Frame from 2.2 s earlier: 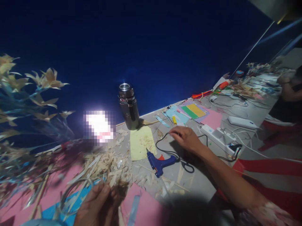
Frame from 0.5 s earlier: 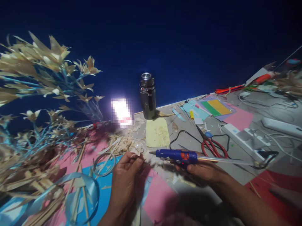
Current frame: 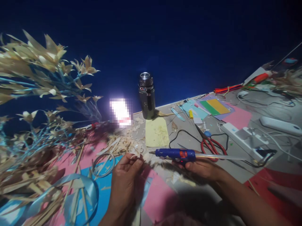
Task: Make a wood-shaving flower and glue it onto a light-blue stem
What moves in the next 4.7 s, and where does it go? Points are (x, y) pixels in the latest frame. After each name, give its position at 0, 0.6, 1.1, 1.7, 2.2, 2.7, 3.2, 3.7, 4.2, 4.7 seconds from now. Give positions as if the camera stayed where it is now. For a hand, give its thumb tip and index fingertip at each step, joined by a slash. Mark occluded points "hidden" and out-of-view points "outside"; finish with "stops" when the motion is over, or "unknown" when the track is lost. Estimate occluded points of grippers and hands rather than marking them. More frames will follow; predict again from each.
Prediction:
blue hot glue gun: (176, 155) (176, 154) (175, 160) (171, 154) (165, 150) (179, 164) stops
wood-shaving flower: (138, 156) (137, 155) (136, 155) (135, 155) (139, 158) (144, 163) (139, 167) (132, 169) (142, 168) (141, 167)
left hand: (145, 159)/(135, 160) (145, 159)/(135, 160) (144, 158)/(135, 160) (144, 158)/(134, 159) (146, 159)/(136, 161) (145, 164)/(138, 165) (145, 166)/(141, 170) (138, 167)/(136, 169) (142, 168)/(141, 168) (141, 166)/(140, 165)
right hand: (185, 167)/(175, 169) (184, 165)/(174, 165) (184, 172)/(171, 170) (174, 161)/(172, 160) (168, 155)/(168, 157) (154, 164)/(151, 165) (159, 152)/(161, 147) (152, 163)/(155, 158) (139, 166)/(144, 162) (139, 164)/(141, 163)

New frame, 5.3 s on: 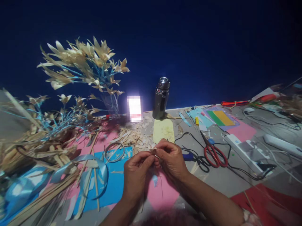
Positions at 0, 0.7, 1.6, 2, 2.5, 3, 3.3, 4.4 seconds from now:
wood-shaving flower: (154, 153) (151, 157) (154, 159) (154, 158) (154, 157) (153, 157) (149, 155) (142, 156)
left hand: (154, 156)/(154, 158) (147, 159)/(147, 157) (147, 161)/(149, 156) (147, 161)/(152, 157) (147, 161)/(149, 158) (155, 158)/(154, 158) (149, 151)/(145, 152) (140, 153)/(139, 152)
right hand: (153, 151)/(155, 151) (160, 158)/(160, 160) (161, 161)/(160, 166) (161, 159)/(159, 167) (168, 151)/(161, 160) (159, 158)/(161, 160) (153, 159)/(152, 159) (147, 165)/(147, 168)

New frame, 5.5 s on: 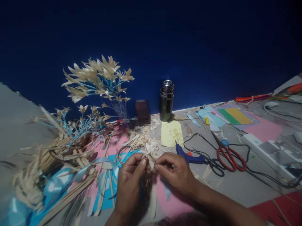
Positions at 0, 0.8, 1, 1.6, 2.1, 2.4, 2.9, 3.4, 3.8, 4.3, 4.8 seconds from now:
wood-shaving flower: (151, 160) (157, 156) (151, 159) (146, 163) (149, 168) (149, 169) (150, 168) (150, 159) (150, 157) (149, 160) (153, 161)
left hand: (147, 157)/(147, 163) (123, 175)/(122, 186) (137, 166)/(139, 168) (150, 165)/(151, 166) (150, 168)/(154, 165) (151, 168)/(155, 165) (149, 167)/(154, 167) (147, 162)/(148, 166) (147, 161)/(145, 158) (149, 161)/(146, 167) (152, 165)/(151, 171)
right hand: (157, 165)/(156, 171) (163, 155)/(161, 161) (159, 160)/(158, 166) (156, 164)/(153, 170) (158, 164)/(153, 168) (157, 165)/(153, 169) (157, 166)/(154, 170) (156, 166)/(155, 172) (156, 167)/(155, 170) (155, 168)/(156, 175) (155, 166)/(157, 167)

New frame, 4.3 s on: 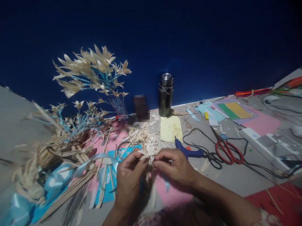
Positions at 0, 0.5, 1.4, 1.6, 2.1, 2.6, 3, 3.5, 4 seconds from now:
wood-shaving flower: (149, 155) (152, 156) (147, 157) (148, 156) (149, 156) (149, 159) (152, 167) (150, 162) (151, 164)
left hand: (148, 157)/(145, 163) (151, 161)/(150, 166) (148, 158)/(145, 166) (148, 157)/(145, 164) (152, 160)/(149, 161) (154, 165)/(152, 164) (155, 170)/(155, 174) (152, 165)/(154, 169) (151, 165)/(152, 169)
right hand: (155, 163)/(155, 170) (154, 161)/(156, 162) (152, 164)/(151, 163) (151, 163)/(154, 166) (151, 166)/(155, 169) (153, 166)/(156, 167) (157, 168)/(155, 170) (157, 165)/(153, 166) (156, 165)/(152, 168)

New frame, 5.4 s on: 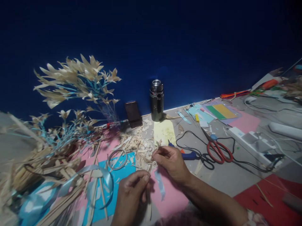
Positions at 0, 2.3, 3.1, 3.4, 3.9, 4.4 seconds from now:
blue hot glue gun: (186, 154) (186, 154) (186, 154) (186, 154) (176, 153) (190, 136)
short light-blue ribbon strip: (184, 118) (187, 107) (154, 176) (145, 164) stops
left hand: (149, 174)/(151, 184) (142, 157)/(138, 162) (153, 166)/(148, 173) (149, 156)/(142, 161) (149, 151)/(145, 157) (151, 150)/(147, 156)
right hand: (152, 156)/(153, 159) (184, 106)/(186, 110) (160, 158)/(163, 160) (187, 129)/(184, 135) (186, 160)/(178, 151) (193, 146)/(186, 141)

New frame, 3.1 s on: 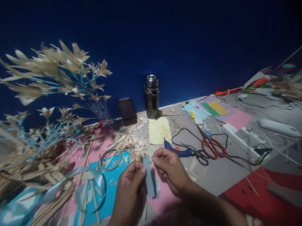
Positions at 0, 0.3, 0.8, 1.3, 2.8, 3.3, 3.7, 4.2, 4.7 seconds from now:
blue hot glue gun: (176, 151) (176, 151) (172, 151) (186, 133) (161, 125) (163, 123) (164, 122) (160, 125) (161, 126)
short light-blue ribbon strip: (149, 176) (140, 162) (141, 162) (142, 161) (148, 135) stops
left hand: (148, 167)/(143, 173) (143, 155)/(137, 161) (144, 150)/(140, 157) (146, 149)/(141, 156) (150, 131)/(148, 134) stops
right hand: (155, 158)/(158, 159) (183, 126)/(180, 132) (181, 157)/(173, 148) (188, 143)/(182, 139) (163, 130)/(163, 133) unknown

